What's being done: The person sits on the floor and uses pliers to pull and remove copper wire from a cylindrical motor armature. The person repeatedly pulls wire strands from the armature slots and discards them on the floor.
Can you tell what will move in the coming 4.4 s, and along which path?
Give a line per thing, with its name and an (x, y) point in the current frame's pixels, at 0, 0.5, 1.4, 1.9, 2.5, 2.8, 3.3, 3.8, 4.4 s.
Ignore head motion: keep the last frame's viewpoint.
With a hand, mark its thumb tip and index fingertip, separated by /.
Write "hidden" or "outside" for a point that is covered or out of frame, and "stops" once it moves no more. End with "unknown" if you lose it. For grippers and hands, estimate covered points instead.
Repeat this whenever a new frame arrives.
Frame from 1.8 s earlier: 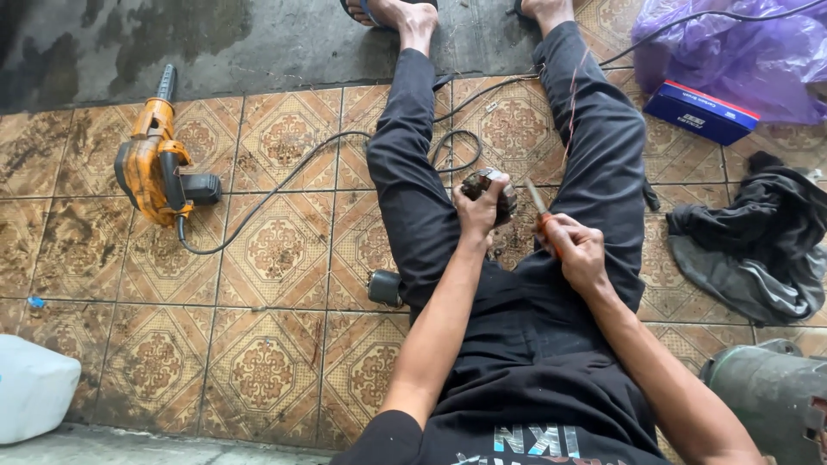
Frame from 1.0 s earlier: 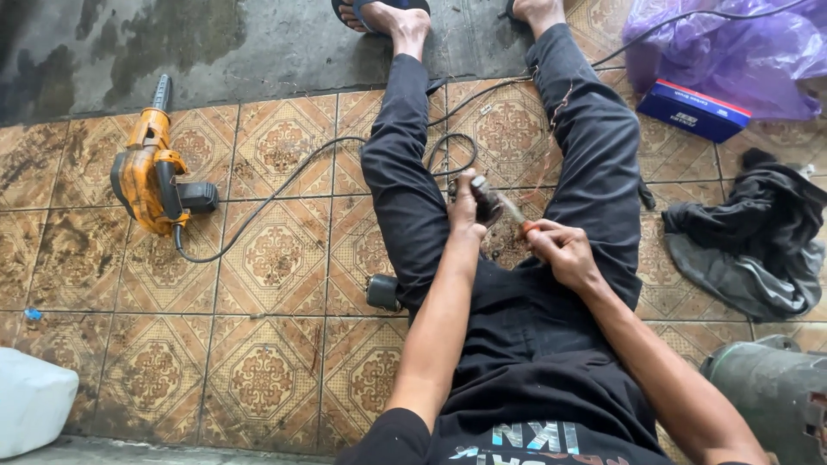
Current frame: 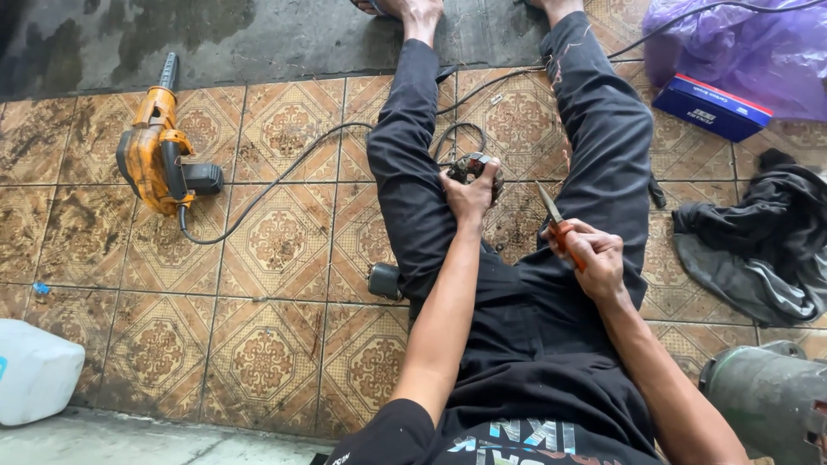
round motor armature with copper windings: (478, 177) (481, 187) (474, 189) (476, 199) (459, 160) (491, 188) (457, 163) (430, 165) (467, 194)
orange-handled long-nose pliers: (560, 226) (597, 201) (605, 233) (653, 200) (664, 230) (765, 205) (758, 228) (797, 301) (534, 242)
thin copper wire strand: (558, 67) (584, 130) (584, 132) (594, 169) (588, 178) (599, 187) (584, 169) (586, 193) (584, 189)
left hand: (491, 163)/(451, 167) (474, 157)/(474, 181) (475, 162)/(464, 178) (479, 173)/(467, 183) (456, 141)/(440, 166) (506, 177)/(498, 165) (435, 137)/(455, 144) (448, 154)/(411, 156) (466, 166)/(444, 187)
right hand: (566, 233)/(566, 265) (614, 207)/(590, 199) (625, 242)/(600, 242) (669, 210)/(643, 196) (682, 252)/(653, 227) (778, 226)/(751, 199) (770, 254)/(747, 226) outside/(796, 260) (534, 254)/(540, 281)

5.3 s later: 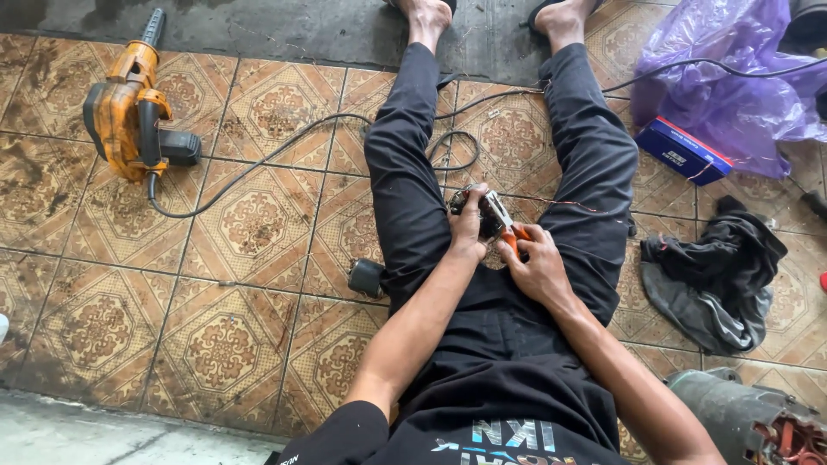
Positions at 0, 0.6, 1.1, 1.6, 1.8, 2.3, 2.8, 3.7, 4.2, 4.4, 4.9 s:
round motor armature with copper windings: (478, 212) (474, 206) (491, 203) (491, 196) (494, 195) (495, 188) (491, 191) (488, 198) stops
orange-handled long-nose pliers: (509, 230) (510, 233) (548, 222) (553, 217) (557, 214) (566, 206) (559, 207) (552, 210) stops
left hand: (486, 183)/(466, 199) (464, 172)/(475, 191) (515, 186)/(487, 185) (473, 165)/(469, 179) (471, 157)/(486, 179) (470, 162)/(470, 173) (465, 162)/(478, 176) (472, 173)/(472, 185) stops
right hand: (500, 245)/(509, 255) (506, 245)/(516, 257) (555, 223)/(553, 258) (558, 221)/(555, 253) (563, 217)/(558, 251) (573, 208)/(555, 223) (564, 205)/(551, 226) (554, 206)/(547, 229) (552, 209)/(541, 224) stops

